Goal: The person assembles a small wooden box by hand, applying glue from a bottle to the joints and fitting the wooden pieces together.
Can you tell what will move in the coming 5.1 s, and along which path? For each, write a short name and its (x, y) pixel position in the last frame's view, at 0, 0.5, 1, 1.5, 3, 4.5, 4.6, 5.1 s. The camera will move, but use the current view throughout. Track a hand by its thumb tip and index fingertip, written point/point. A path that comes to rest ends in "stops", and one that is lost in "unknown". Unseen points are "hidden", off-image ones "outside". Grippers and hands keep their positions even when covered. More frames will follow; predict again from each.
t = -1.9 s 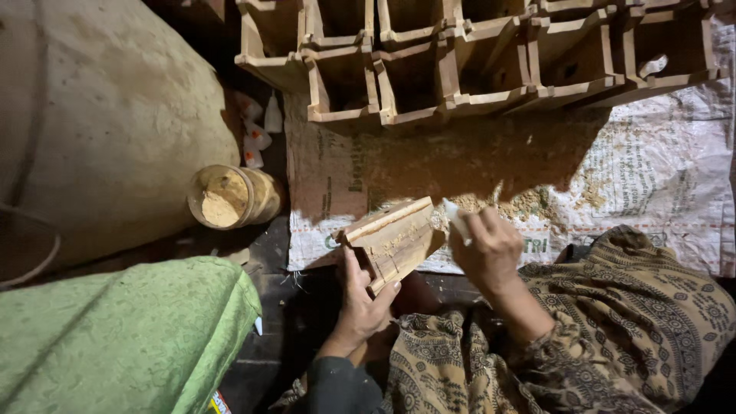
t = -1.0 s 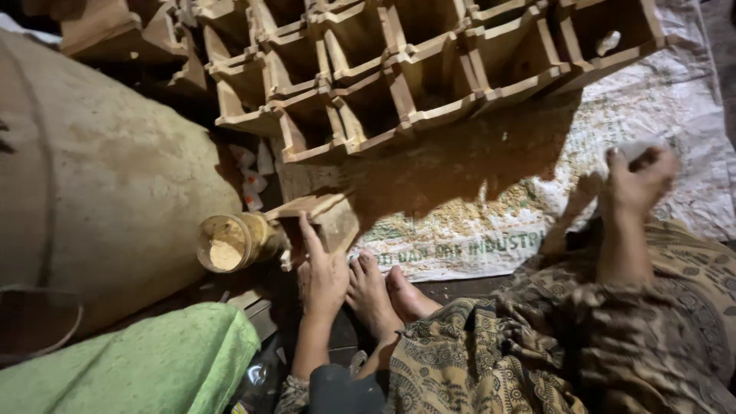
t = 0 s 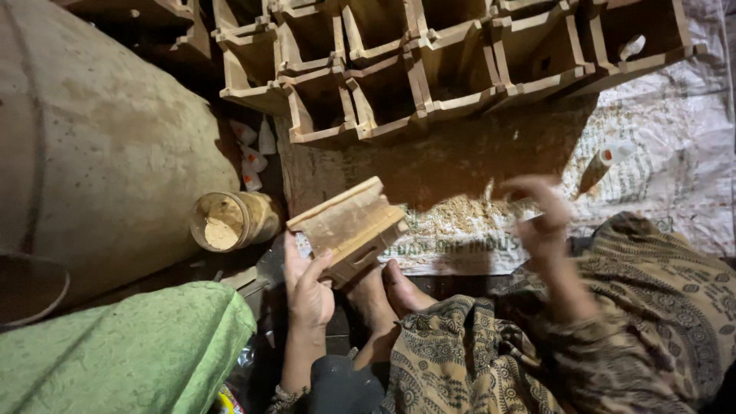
small wooden box: (348, 230) (387, 244) (405, 256) (404, 258) (353, 242) hidden hidden (333, 275)
left hand: (330, 246)/(291, 215) (331, 239)/(326, 223) (383, 271)/(350, 220) (382, 268)/(344, 232) (334, 246)/(333, 243) (295, 343)/(302, 341) (299, 335)/(307, 335) (325, 277)/(325, 281)
right hand: (515, 207)/(501, 183) (426, 255)/(436, 246) (438, 239)/(435, 248) (435, 235)/(440, 253) (488, 192)/(490, 185) (221, 230)/(230, 230) (214, 234)/(226, 240) (218, 189)/(219, 207)

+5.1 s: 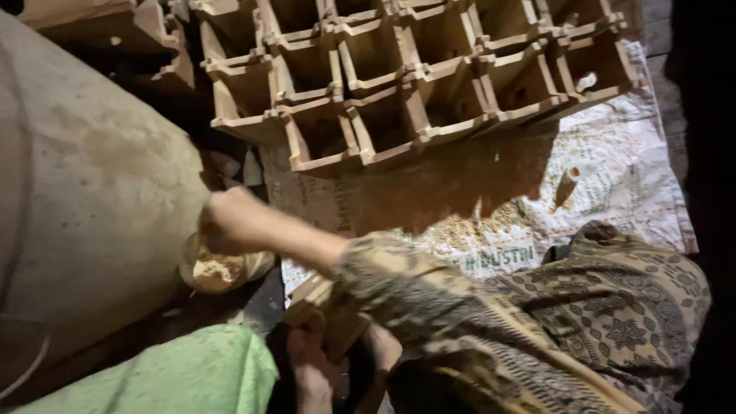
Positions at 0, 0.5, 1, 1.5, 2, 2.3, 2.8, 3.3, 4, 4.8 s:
small wooden box: (328, 310) (385, 268) (395, 263) (388, 253) (388, 244) (390, 247) (393, 249) (397, 248) (393, 245) (402, 247)
left hand: (320, 314)/(320, 318) (362, 275)/(362, 276) (378, 271)/(369, 265) (363, 259)/(361, 262) (366, 255)/(363, 252) (365, 262)/(364, 256) (372, 257)/(370, 248) (387, 265)/(367, 244) (365, 257)/(359, 243) (383, 252)/(377, 238)
right hand: (212, 229)/(213, 248) (480, 196)/(474, 180) (504, 202)/(505, 195) (482, 205)/(484, 201) (440, 246)/(445, 235) (443, 248)/(444, 233) (439, 259)/(440, 235) (438, 255)/(447, 232) (468, 226)/(470, 226) (444, 260)/(450, 237)

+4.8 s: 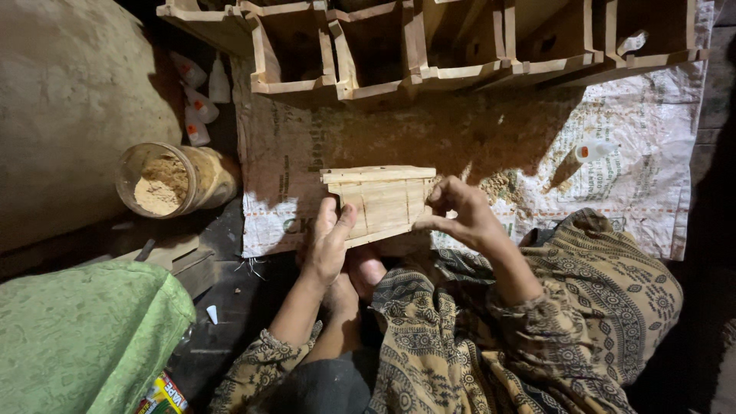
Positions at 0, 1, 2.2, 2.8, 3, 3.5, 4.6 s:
small wooden box: (379, 204) (374, 193) (368, 185) (370, 182) (369, 183) (362, 182) (373, 182)
left hand: (356, 206)/(354, 187) (344, 209)/(338, 190) (332, 199)/(327, 183) (343, 196)/(327, 185) (340, 190)/(322, 187) (328, 202)/(320, 187) (333, 196)/(341, 200)
right hand: (422, 226)/(435, 201) (413, 213)/(422, 211) (475, 182)/(471, 178) (400, 200)/(398, 200) (390, 222)/(386, 206) (485, 177)/(490, 167) (384, 226)/(387, 201)

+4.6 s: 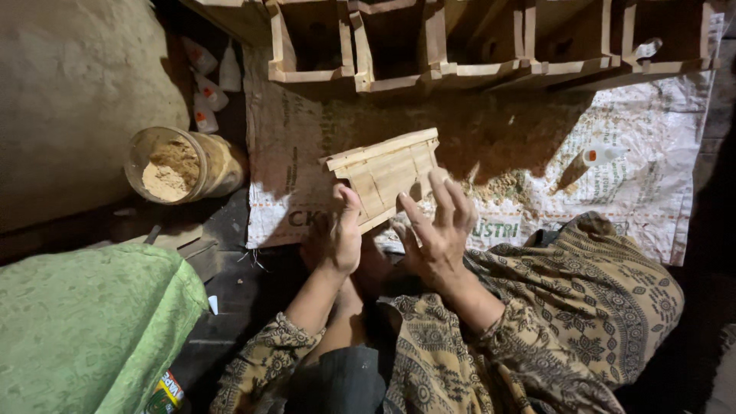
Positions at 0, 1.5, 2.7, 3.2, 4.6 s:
left hand: (346, 188)/(351, 193) (345, 179)/(362, 187) (318, 169)/(337, 158) (337, 168)/(352, 154) (339, 190)/(334, 181)
right hand: (394, 220)/(399, 196) (379, 237)/(382, 200) (488, 167)/(496, 160) (486, 186)/(494, 178) (368, 255)/(360, 232)

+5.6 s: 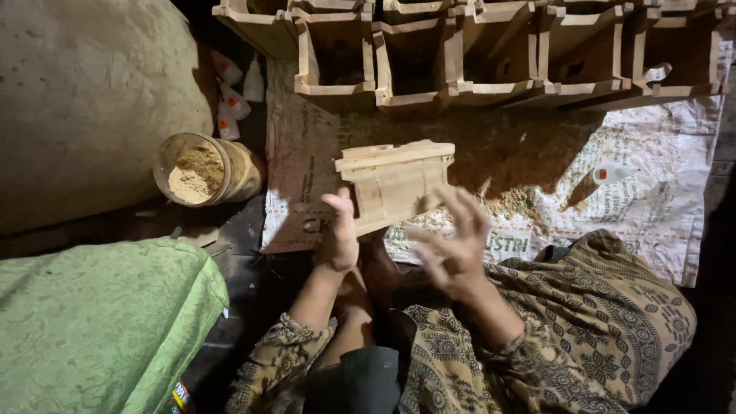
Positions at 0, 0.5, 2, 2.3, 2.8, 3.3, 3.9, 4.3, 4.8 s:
small wooden box: (397, 184) (404, 194) (403, 185) (405, 183) (388, 185) (401, 193) (396, 192) (394, 196) (405, 201)
left hand: (330, 192)/(345, 185) (332, 201)/(346, 177) (342, 189)/(354, 187) (337, 176)/(360, 173) (320, 199)/(339, 174) (334, 200)/(356, 168) (327, 200)/(357, 165) (320, 205)/(352, 169) (339, 212)/(365, 179)
right hand: (413, 244)/(406, 229) (443, 217)/(460, 184) (384, 254)/(383, 224) (371, 262)/(364, 230) (493, 202)/(493, 202) (454, 214)/(465, 201) (495, 198)/(496, 191) (472, 216)/(471, 204) (456, 229)/(463, 213)

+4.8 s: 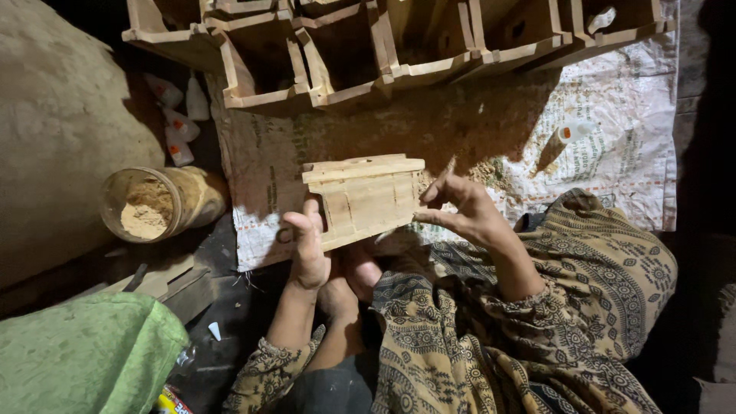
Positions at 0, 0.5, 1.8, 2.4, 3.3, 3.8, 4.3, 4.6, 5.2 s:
left hand: (296, 223)/(321, 182) (303, 209)/(323, 180) (299, 214)/(326, 177) (305, 210)/(321, 188) (298, 198)/(334, 171) (294, 213)/(313, 181) (299, 212)/(317, 192) (302, 208)/(327, 201) (300, 205)/(319, 187)
right hand: (422, 218)/(426, 201) (415, 216)/(425, 201) (421, 219)/(431, 190) (464, 182)/(462, 181) (410, 220)/(428, 187) (491, 179)/(475, 178) (440, 202)/(443, 200) (415, 225)/(427, 207) (421, 200)/(432, 187)

